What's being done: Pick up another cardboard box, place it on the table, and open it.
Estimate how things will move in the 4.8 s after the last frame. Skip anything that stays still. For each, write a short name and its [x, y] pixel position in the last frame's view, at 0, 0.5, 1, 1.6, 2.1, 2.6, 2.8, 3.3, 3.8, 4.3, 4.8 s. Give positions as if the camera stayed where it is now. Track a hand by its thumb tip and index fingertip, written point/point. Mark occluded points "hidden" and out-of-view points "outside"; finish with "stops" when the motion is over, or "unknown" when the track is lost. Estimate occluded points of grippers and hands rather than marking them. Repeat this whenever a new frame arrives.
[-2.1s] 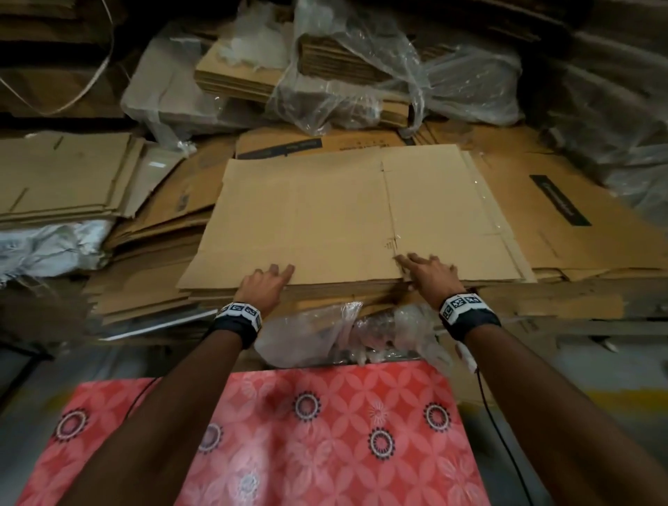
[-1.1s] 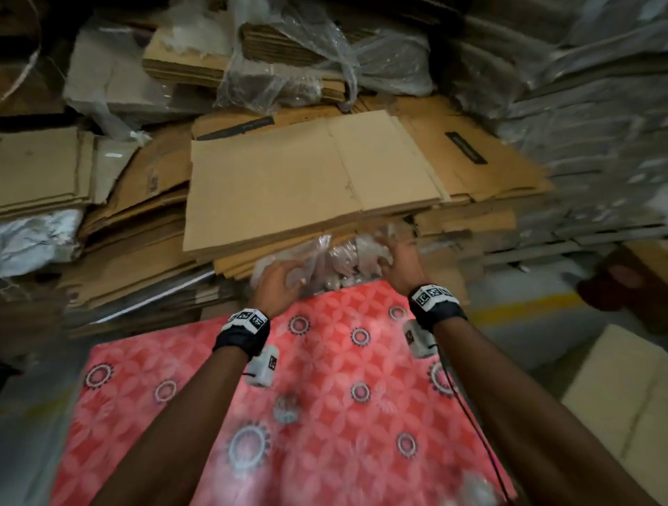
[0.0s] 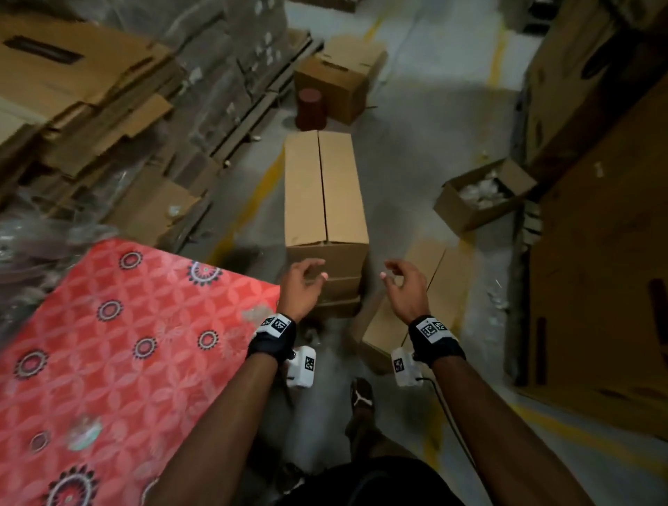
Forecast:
long brown cardboard box: [325, 198] [325, 198] [326, 196] [329, 208] [320, 182] [230, 178] [164, 211] [12, 425] [30, 459] outside outside
left hand: [323, 277]/[324, 266] [311, 238]/[310, 229] [302, 228]/[291, 223] [305, 200]/[296, 191] [299, 176]/[280, 156] [220, 203]/[165, 179] [138, 245]/[60, 229] outside outside outside outside
right hand: [381, 275]/[384, 264] [370, 232]/[373, 226] [355, 226]/[368, 220] [348, 195]/[353, 188] [343, 169]/[348, 150] [274, 152]/[265, 118] [204, 170]/[189, 128] [47, 396]/outside [47, 452]/[20, 401] [54, 455]/[38, 419] outside/[72, 437]

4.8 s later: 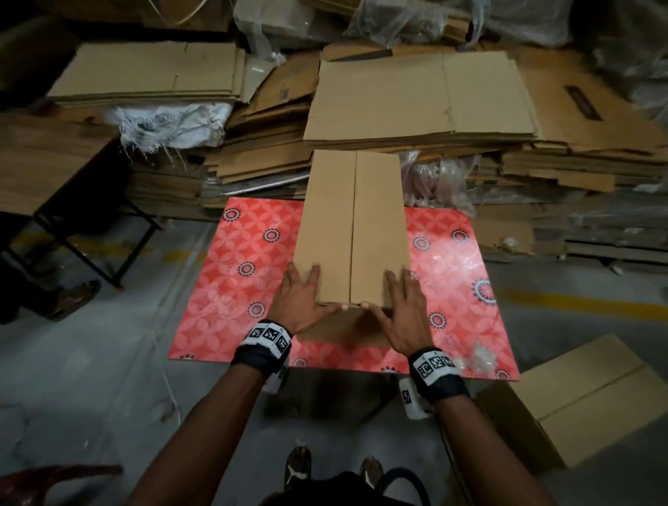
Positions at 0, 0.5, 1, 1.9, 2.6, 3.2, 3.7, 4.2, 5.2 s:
long brown cardboard box: [353, 242] [356, 244] [355, 243] [326, 238] [329, 238] [354, 241] [347, 242] [348, 235] [376, 235]
left hand: [343, 302]/[315, 262] [343, 304]/[320, 265] [338, 302]/[322, 262] [256, 286]/[257, 259] [306, 298]/[307, 269] [329, 301]/[329, 280] [327, 298]/[330, 278] [311, 276]/[315, 257] [298, 266]/[306, 243]
right hand: [365, 301]/[391, 271] [361, 306]/[370, 273] [363, 306]/[370, 274] [357, 302]/[356, 276] [355, 300]/[356, 276] [434, 305]/[444, 289] [414, 308]/[424, 295] [418, 302]/[401, 273] [366, 296]/[368, 273]

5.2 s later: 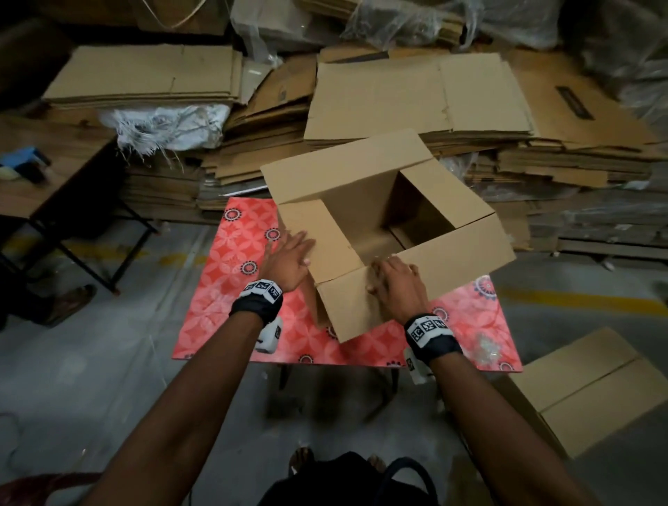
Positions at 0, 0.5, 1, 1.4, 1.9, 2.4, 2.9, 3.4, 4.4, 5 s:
long brown cardboard box: [381, 230] [381, 223] [377, 221] [374, 222] [370, 224] [374, 222] [359, 227] [344, 220] [350, 221] [353, 222]
left hand: [304, 261]/[312, 239] [341, 255]/[354, 252] [351, 252]/[362, 249] [292, 241]/[285, 238] [310, 271]/[291, 288] [307, 263]/[302, 279] [332, 282]/[332, 257] [341, 271]/[345, 245] [369, 272]/[375, 247] [374, 283]/[375, 246]
right hand: [372, 289]/[375, 267] [366, 286]/[373, 268] [365, 285]/[374, 267] [369, 287]/[375, 274] [365, 289]/[373, 275] [359, 285]/[366, 271] [375, 273]/[370, 251] [368, 264]/[364, 250] [427, 260]/[468, 253] [413, 276]/[457, 248]

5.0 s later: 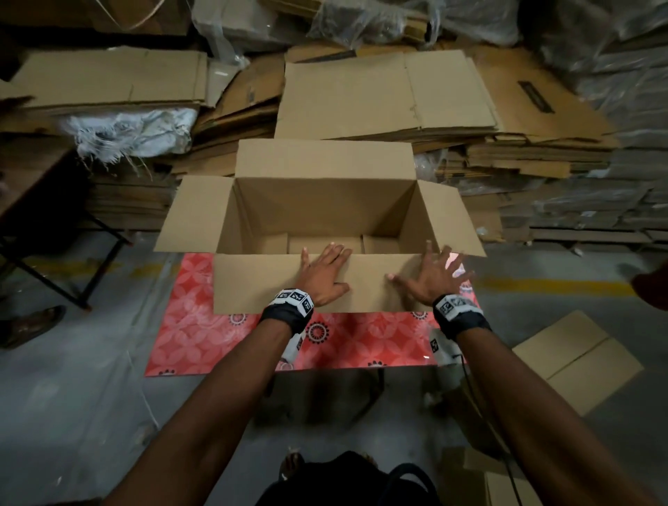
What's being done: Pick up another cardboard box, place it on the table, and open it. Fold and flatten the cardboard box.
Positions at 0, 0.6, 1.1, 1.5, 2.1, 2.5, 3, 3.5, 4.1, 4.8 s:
long brown cardboard box: [326, 224] [324, 222] [326, 224] [328, 226] [327, 222] [328, 205] [332, 245] [331, 246] [332, 230] [322, 245]
strip of clear packing tape: hidden hidden hidden hidden hidden hidden hidden hidden [329, 233] [320, 198]
left hand: [349, 286]/[349, 247] [311, 293]/[319, 269] [285, 268]/[289, 240] [270, 280]/[249, 268] [277, 278]/[230, 276] [267, 252]/[211, 243] [266, 243]/[254, 234] [261, 288]/[225, 280] [267, 259]/[212, 233] [260, 231]/[236, 216]
right hand: [387, 276]/[430, 245] [370, 295]/[360, 269] [379, 237]/[384, 223] [390, 277]/[408, 271] [376, 281]/[423, 278] [384, 255]/[431, 238] [392, 240]/[413, 231] [396, 290]/[436, 281] [396, 251]/[447, 218] [379, 221]/[394, 198]

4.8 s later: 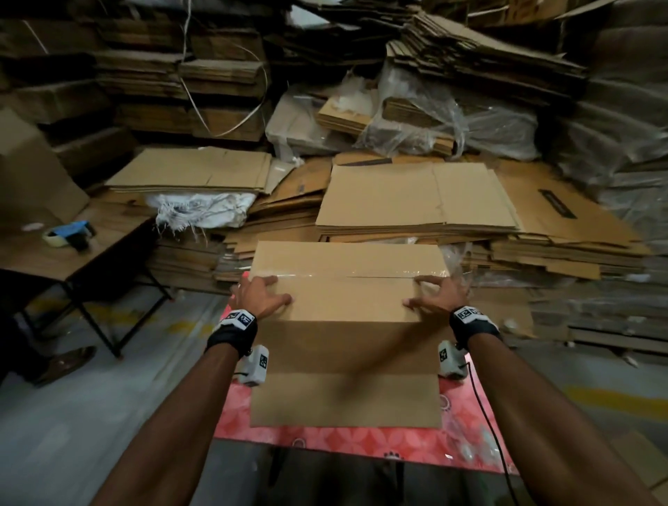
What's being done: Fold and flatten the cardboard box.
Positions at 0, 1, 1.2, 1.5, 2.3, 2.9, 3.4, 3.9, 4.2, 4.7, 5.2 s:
long brown cardboard box: [348, 318] [387, 328] [387, 326] stops
strip of clear packing tape: [350, 275] [388, 293] stops
left hand: [294, 299]/[275, 284] [298, 359]/[303, 348] [313, 361]/[306, 353] [317, 354]/[315, 347] [313, 349]/[312, 341] [303, 342]/[306, 338] [304, 341]/[308, 339] [307, 346]/[306, 336] [303, 339]/[306, 337] [292, 342]/[298, 345] [303, 347]/[306, 340]
right hand: [401, 302]/[417, 282] [316, 343]/[337, 311] [324, 366]/[336, 313] [327, 366]/[335, 314] [326, 363]/[334, 314] [327, 364]/[335, 314] [327, 365]/[335, 315] [325, 363]/[334, 314] [327, 360]/[334, 314] [326, 362]/[335, 314] [323, 360]/[330, 311]

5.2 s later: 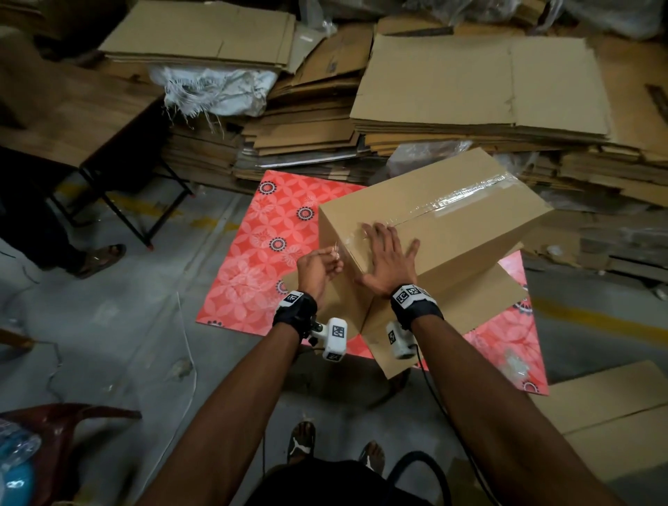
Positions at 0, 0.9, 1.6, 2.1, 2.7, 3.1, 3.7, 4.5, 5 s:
long brown cardboard box: [430, 242] [433, 250] [430, 249] [427, 250] [431, 271] [435, 269] [435, 269] [408, 264] [403, 262]
strip of clear packing tape: [433, 208] [437, 206] [440, 206] [444, 207] [461, 228] [463, 226] [467, 225] [453, 220] [453, 225]
left hand: [333, 261]/[336, 253] [347, 250]/[339, 238] [357, 246]/[336, 214] [374, 286]/[345, 238] [357, 289]/[343, 237] [356, 302]/[353, 243] [352, 298]/[345, 251] [364, 272]/[362, 219] [363, 269]/[358, 229]
right hand: [354, 276]/[365, 224] [359, 250]/[357, 240] [370, 249]/[366, 241] [385, 229]/[379, 237] [378, 241]/[370, 234] [388, 247]/[382, 242] [402, 228]/[398, 229] [394, 216]/[389, 222] [382, 229]/[390, 208]

